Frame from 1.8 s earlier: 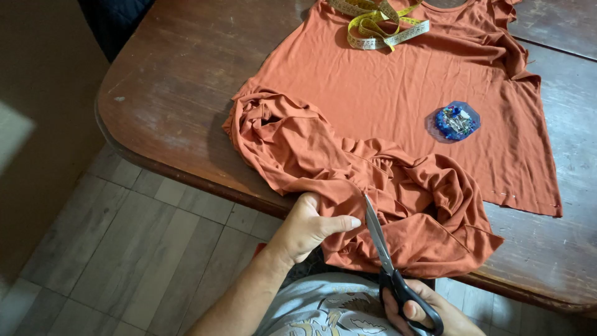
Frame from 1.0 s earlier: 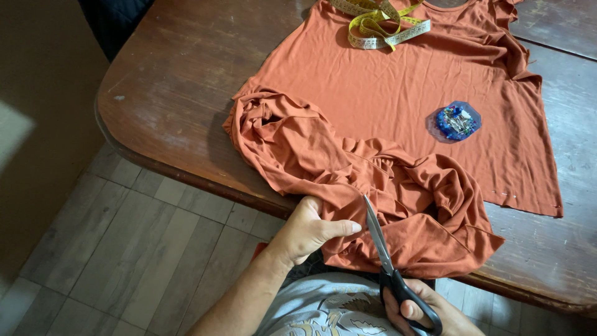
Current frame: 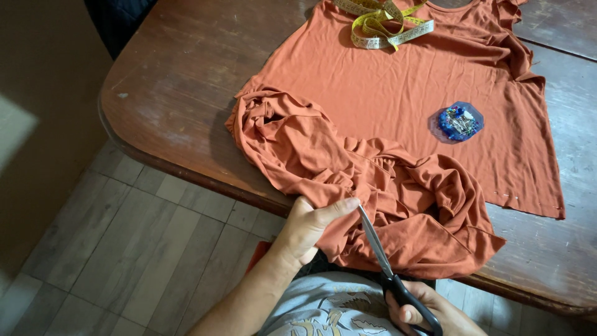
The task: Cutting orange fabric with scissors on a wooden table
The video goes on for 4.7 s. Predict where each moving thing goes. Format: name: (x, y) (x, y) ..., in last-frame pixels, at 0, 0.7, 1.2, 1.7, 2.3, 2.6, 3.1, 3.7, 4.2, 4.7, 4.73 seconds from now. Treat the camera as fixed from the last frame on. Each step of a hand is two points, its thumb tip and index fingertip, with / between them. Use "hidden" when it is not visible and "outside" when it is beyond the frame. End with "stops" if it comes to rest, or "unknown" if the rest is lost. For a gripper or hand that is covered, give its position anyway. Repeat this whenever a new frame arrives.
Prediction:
left hand: (354, 203)/(347, 203) (355, 206)/(352, 196) (359, 212)/(352, 199) (358, 213)/(355, 199) (360, 213)/(352, 207) (360, 214)/(353, 205) (360, 216)/(347, 216) (360, 218)/(355, 207) (358, 218)/(350, 212) (357, 221)/(338, 218) (357, 221)/(338, 220)
right hand: (403, 311)/(402, 318) (401, 310)/(402, 316) (405, 308)/(398, 316) (399, 305)/(389, 310) (398, 304)/(394, 312) (395, 304)/(393, 311) (400, 305)/(392, 310) (397, 302)/(398, 310) (408, 308)/(390, 306) (398, 306)/(399, 313) (398, 306)/(398, 313)

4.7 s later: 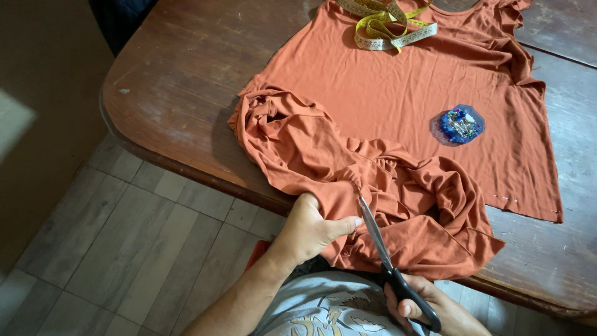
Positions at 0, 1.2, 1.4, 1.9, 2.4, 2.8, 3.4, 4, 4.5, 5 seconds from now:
left hand: (359, 221)/(341, 219) (361, 226)/(349, 221) (361, 225)/(350, 219) (342, 195)/(356, 211) (347, 193)/(356, 205) (356, 202)/(361, 193) (352, 189)/(357, 192) (359, 202)/(353, 186) (358, 205)/(352, 187) (359, 207)/(358, 194)
right hand: (400, 305)/(399, 313) (396, 297)/(398, 305) (395, 298)/(398, 305) (403, 310)/(406, 322) (405, 316)/(409, 320) (404, 314)/(405, 317) (399, 308)/(399, 313) (402, 304)/(395, 313) (401, 303)/(385, 307) (399, 301)/(392, 318)

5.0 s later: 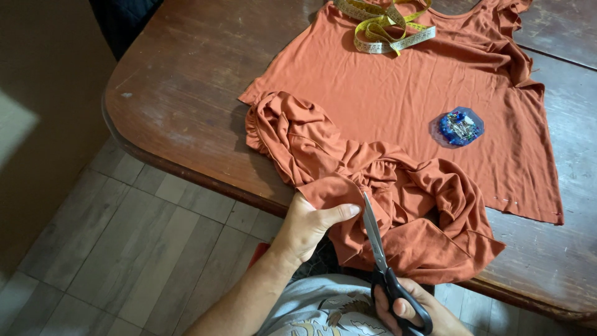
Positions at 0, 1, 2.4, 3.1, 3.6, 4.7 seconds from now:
left hand: (359, 209)/(358, 196) (356, 206)/(351, 188) (351, 204)/(349, 180) (350, 206)/(354, 184) stops
right hand: (398, 303)/(392, 320) (397, 302)/(389, 320) (404, 305)/(383, 292) (405, 303)/(384, 313) (403, 302)/(387, 311) (403, 307)/(400, 325)

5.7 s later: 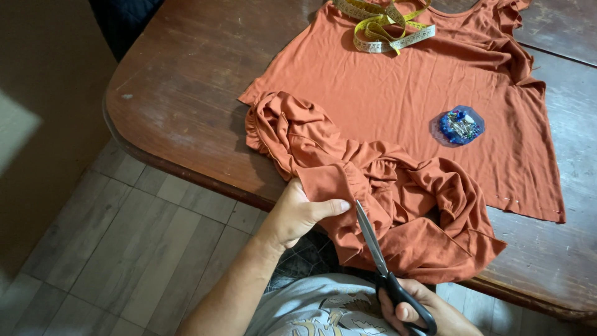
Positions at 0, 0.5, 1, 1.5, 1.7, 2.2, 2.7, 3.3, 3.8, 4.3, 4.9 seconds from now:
left hand: (348, 206)/(351, 192) (350, 210)/(357, 191) (352, 211)/(356, 192) (356, 211)/(356, 197) (356, 211)/(356, 197) (357, 210)/(358, 200) (357, 211)/(359, 201) (362, 210)/(362, 202) (350, 200)/(349, 191) (352, 204)/(354, 189) (352, 205)/(353, 194)
right hand: (403, 307)/(386, 311) (401, 307)/(381, 310) (401, 306)/(380, 309) (403, 306)/(386, 314) (403, 305)/(386, 315) (404, 305)/(376, 304) (404, 302)/(383, 310) (397, 304)/(388, 315) (387, 305)/(388, 310) (398, 304)/(387, 315) (389, 302)/(383, 309)

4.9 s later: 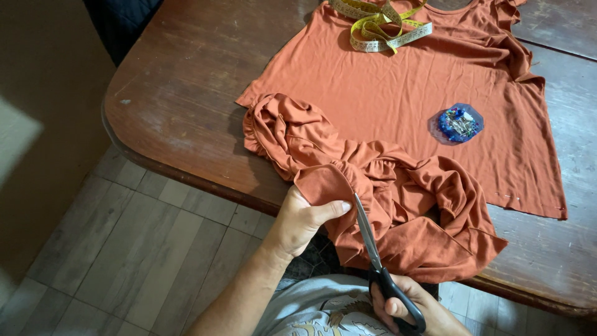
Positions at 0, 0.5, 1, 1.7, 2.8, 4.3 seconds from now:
left hand: (350, 206)/(350, 196) (350, 205)/(350, 195) (352, 207)/(354, 198) (353, 211)/(354, 198) (355, 215)/(360, 209) (347, 207)/(345, 190)

